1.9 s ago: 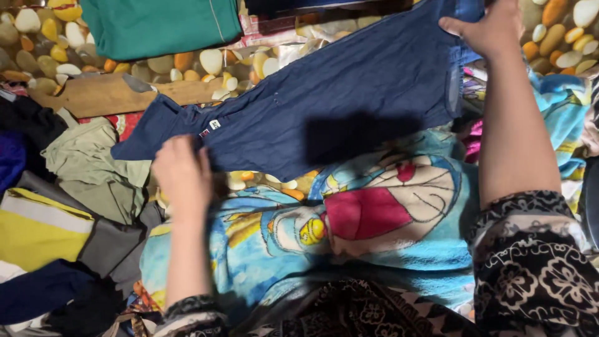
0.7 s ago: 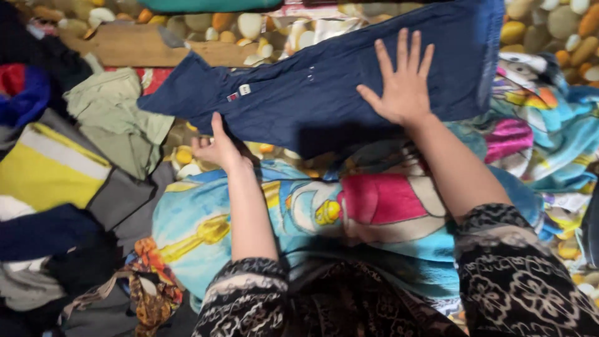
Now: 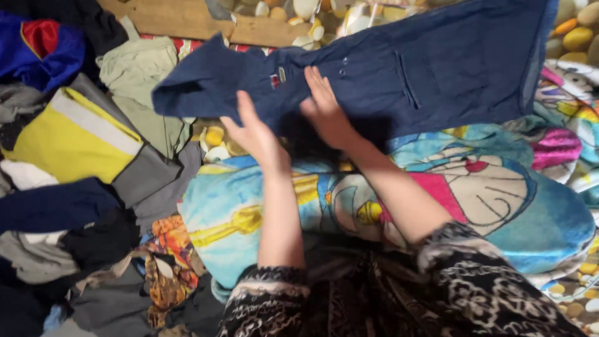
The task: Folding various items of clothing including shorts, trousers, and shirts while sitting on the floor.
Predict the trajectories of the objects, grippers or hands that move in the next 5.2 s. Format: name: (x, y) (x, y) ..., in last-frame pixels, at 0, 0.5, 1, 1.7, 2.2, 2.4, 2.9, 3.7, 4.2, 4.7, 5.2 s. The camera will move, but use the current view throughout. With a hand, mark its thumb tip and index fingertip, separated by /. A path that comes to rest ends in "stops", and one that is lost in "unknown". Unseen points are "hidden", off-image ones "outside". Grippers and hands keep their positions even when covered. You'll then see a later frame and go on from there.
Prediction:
navy blue shorts: (365, 80) (420, 67) (417, 75) (425, 74) (417, 77) (395, 85) (339, 113) (341, 90) (346, 96) (347, 94) (350, 104)
left hand: (247, 98)/(230, 96) (370, 111)/(382, 95) (351, 84)/(338, 53) (361, 97)/(336, 57) (332, 112)/(325, 110) (357, 127)/(340, 104) (329, 106)/(291, 78) (306, 83)/(293, 76) (339, 88)/(326, 58) (339, 88)/(321, 58) (319, 106)/(304, 96)
right hand: (317, 108)/(309, 81) (416, 59)/(437, 46) (387, 71)/(438, 34) (347, 74)/(350, 40) (373, 70)/(386, 34) (361, 91)/(355, 70) (379, 93)/(361, 87) (385, 67)/(401, 66) (365, 89)/(378, 59) (373, 82)/(403, 55) (387, 114)/(389, 96)

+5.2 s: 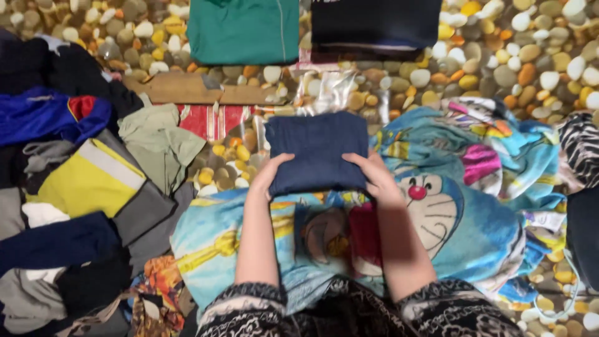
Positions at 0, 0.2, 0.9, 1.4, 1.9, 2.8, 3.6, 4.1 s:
navy blue shorts: (316, 152) (344, 129) outside outside outside hidden hidden hidden
white cargo shorts: (45, 214) (45, 214) (45, 214) (45, 214) (45, 214) (45, 214) (88, 269) (87, 301)
left hand: (291, 154)/(281, 150) (309, 133)/(299, 109) outside outside (329, 62)/(329, 21) (178, 254)/(135, 268) (102, 255)/(102, 258) (159, 253)/(160, 252)
right hand: (345, 157)/(347, 145) (376, 138)/(383, 116) outside outside (333, 31)/outside (183, 258)/(151, 249) (196, 257)/(189, 247) (190, 245)/(187, 230)

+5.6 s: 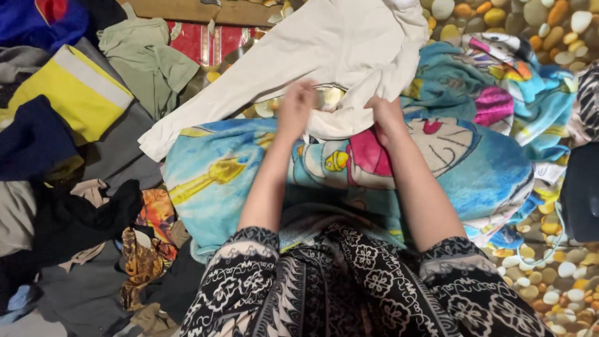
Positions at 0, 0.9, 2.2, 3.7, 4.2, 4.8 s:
white cargo shorts: (328, 56) (330, 29) (294, 3) (331, 24) (347, 36) (356, 53)
left hand: (312, 92)/(311, 84) (276, 91)/(251, 64) outside (201, 108)/(196, 101) (269, 22)/(259, 10) (257, 79)/(240, 78)
right hand: (367, 105)/(367, 84) (399, 75)/(414, 52) unknown

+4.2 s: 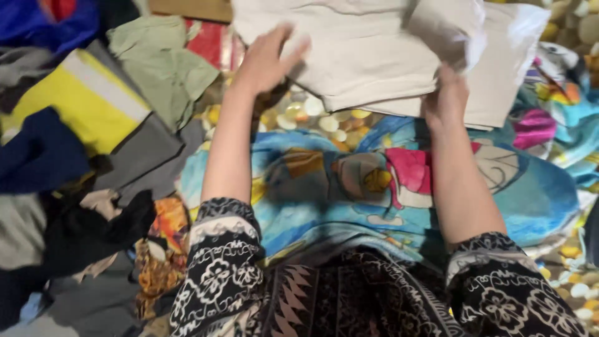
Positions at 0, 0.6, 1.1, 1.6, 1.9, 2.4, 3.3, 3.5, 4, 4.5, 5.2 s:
white cargo shorts: (384, 56) (385, 82) (398, 73) (403, 78) (389, 74) (378, 79) (404, 83) (404, 80) (399, 94) (368, 84) (371, 87)
left hand: (302, 46)/(291, 30) (284, 97)/(267, 95) (280, 70)/(265, 71) (350, 114)/(351, 64) (353, 124)/(339, 53) (256, 70)/(228, 72) (386, 120)/(386, 96) (341, 89)/(345, 60) (223, 92)/(241, 84) (309, 80)/(312, 59) (301, 103)/(262, 52)
right hand: (443, 66)/(444, 59) (497, 61)/(517, 43) (542, 57)/(524, 43) (552, 57)/(538, 43) (504, 64)/(531, 40) (406, 66)/(429, 34) (427, 49)/(402, 36) (391, 75)/(404, 49) (375, 56)/(374, 48) (396, 59)/(407, 45) (482, 55)/(502, 23)

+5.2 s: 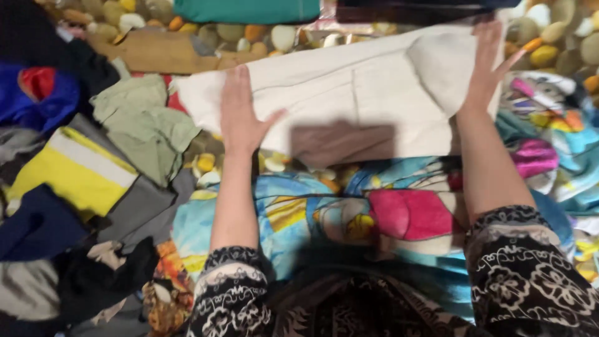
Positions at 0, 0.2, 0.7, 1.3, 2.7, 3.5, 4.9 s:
white cargo shorts: (351, 98) (349, 99) (342, 100) (359, 95) (390, 90) (341, 101) (342, 93)
left hand: (282, 120)/(237, 75) (206, 109)/(189, 118) (220, 111)/(220, 105) (253, 124)/(258, 106) (336, 126)/(329, 104) (297, 108)/(286, 106) (278, 88)/(269, 85)
right hand: (461, 55)/(478, 23) (383, 74)/(411, 34) (343, 105)/(348, 69) (319, 85)/(318, 58) (361, 89)/(366, 61) (406, 76)/(377, 73) (397, 96)/(410, 96)

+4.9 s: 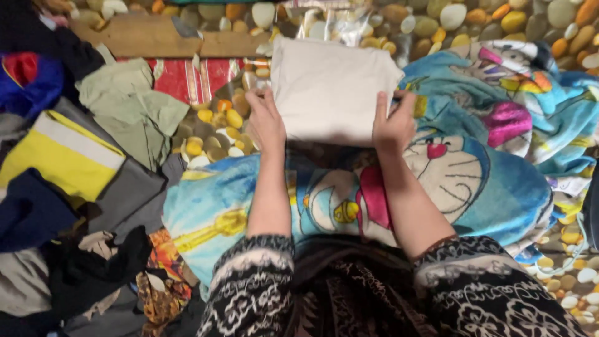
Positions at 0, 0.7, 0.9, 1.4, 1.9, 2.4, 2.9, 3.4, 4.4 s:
white cargo shorts: (332, 92) (330, 100) (327, 93) (329, 100) outside outside outside outside hidden
left hand: (269, 89)/(261, 88) (313, 98)/(289, 69) (293, 100)/(260, 88) (287, 108)/(285, 87) outside outside outside outside (188, 162)/(150, 145)
right hand: (385, 92)/(398, 91) (343, 100)/(356, 71) (350, 101)/(366, 78) (367, 104)/(369, 103) outside outside outside outside (191, 165)/(158, 144)

